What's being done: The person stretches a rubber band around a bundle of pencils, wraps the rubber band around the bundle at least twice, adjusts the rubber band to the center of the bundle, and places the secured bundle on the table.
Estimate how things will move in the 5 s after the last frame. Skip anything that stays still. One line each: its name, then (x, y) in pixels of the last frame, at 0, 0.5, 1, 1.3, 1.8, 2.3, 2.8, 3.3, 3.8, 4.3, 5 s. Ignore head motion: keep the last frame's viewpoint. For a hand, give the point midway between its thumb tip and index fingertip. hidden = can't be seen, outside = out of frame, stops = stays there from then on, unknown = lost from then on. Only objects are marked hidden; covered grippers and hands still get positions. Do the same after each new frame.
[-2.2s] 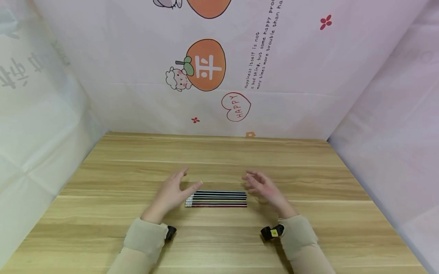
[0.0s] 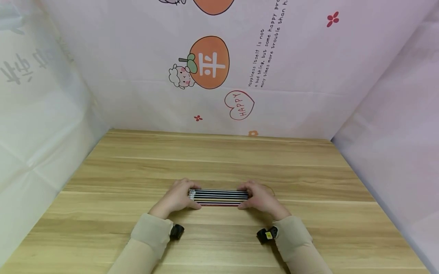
bundle of striped pencils: (219, 198) (220, 198) (220, 198) (220, 198) (220, 200) (221, 198) (221, 189) (221, 186) (222, 186) (222, 186) (220, 183)
left hand: (206, 198) (207, 198) (207, 198) (207, 201) (207, 200) (208, 200) (209, 193) (210, 186) (214, 184) (215, 185) (212, 182)
right hand: (241, 198) (241, 199) (242, 200) (242, 202) (242, 203) (242, 203) (243, 192) (245, 186) (245, 185) (242, 185) (260, 174)

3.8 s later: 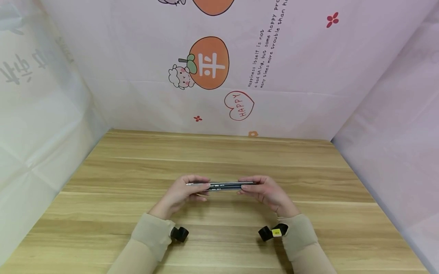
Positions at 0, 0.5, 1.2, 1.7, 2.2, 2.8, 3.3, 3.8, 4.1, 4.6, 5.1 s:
tan rubber band: (266, 194) (266, 194) (266, 194) (266, 194) (266, 194) (264, 196) (263, 192) (266, 186) (266, 180) (260, 179) (253, 177)
right hand: (245, 185) (242, 185) (260, 174) (270, 176) (273, 185) (275, 194) (271, 179) (269, 172) (270, 171) (264, 172) (252, 173)

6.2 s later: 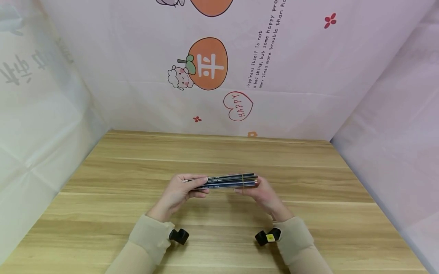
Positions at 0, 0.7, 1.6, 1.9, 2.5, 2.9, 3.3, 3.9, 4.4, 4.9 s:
bundle of striped pencils: (221, 183) (228, 185) (221, 175) (221, 175) (219, 181) (219, 185) (224, 193) (227, 191) (222, 180) (221, 177)
tan rubber band: (243, 181) (249, 184) (240, 171) (240, 172) (243, 178) (242, 182) (246, 192) (247, 193) (241, 177) (241, 173)
left hand: (212, 180) (218, 183) (211, 175) (210, 175) (211, 178) (212, 182) (218, 188) (217, 186) (211, 177) (209, 176)
right hand: (239, 185) (244, 171) (252, 169) (253, 167) (243, 174) (241, 176) (243, 177) (237, 175) (256, 166) (257, 167)

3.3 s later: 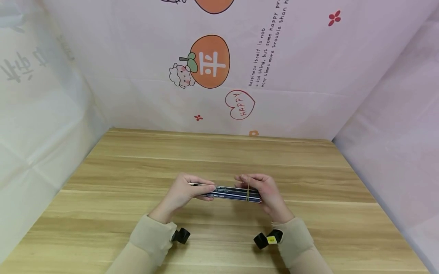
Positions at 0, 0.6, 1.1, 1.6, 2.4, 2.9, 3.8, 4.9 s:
bundle of striped pencils: (226, 193) (229, 190) (224, 179) (223, 176) (218, 177) (219, 179) (220, 180) (223, 181)
tan rubber band: (248, 191) (249, 193) (243, 176) (243, 172) (240, 175) (242, 177) stops
left hand: (219, 188) (219, 185) (213, 177) (211, 175) (209, 174) (209, 175) (210, 176) (212, 180)
right hand: (244, 176) (239, 175) (258, 165) (259, 167) (249, 176) (250, 177) (248, 178) (247, 181)

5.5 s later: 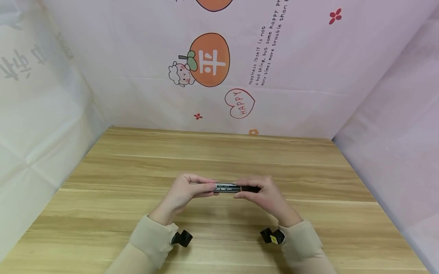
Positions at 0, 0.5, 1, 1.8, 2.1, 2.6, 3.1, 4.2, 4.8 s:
bundle of striped pencils: (226, 187) (225, 186) (228, 189) (228, 190) (228, 190) (228, 188) (225, 186) (225, 184) (225, 178)
tan rubber band: (241, 188) (240, 186) (239, 190) (234, 190) (233, 190) (232, 189) (226, 186) (226, 184) (226, 178)
left hand: (220, 185) (218, 184) (223, 186) (224, 187) (224, 188) (223, 186) (216, 177) (214, 177) (210, 177)
right hand: (238, 191) (241, 190) (236, 191) (234, 192) (232, 193) (237, 189) (248, 168) (246, 180) (248, 177)

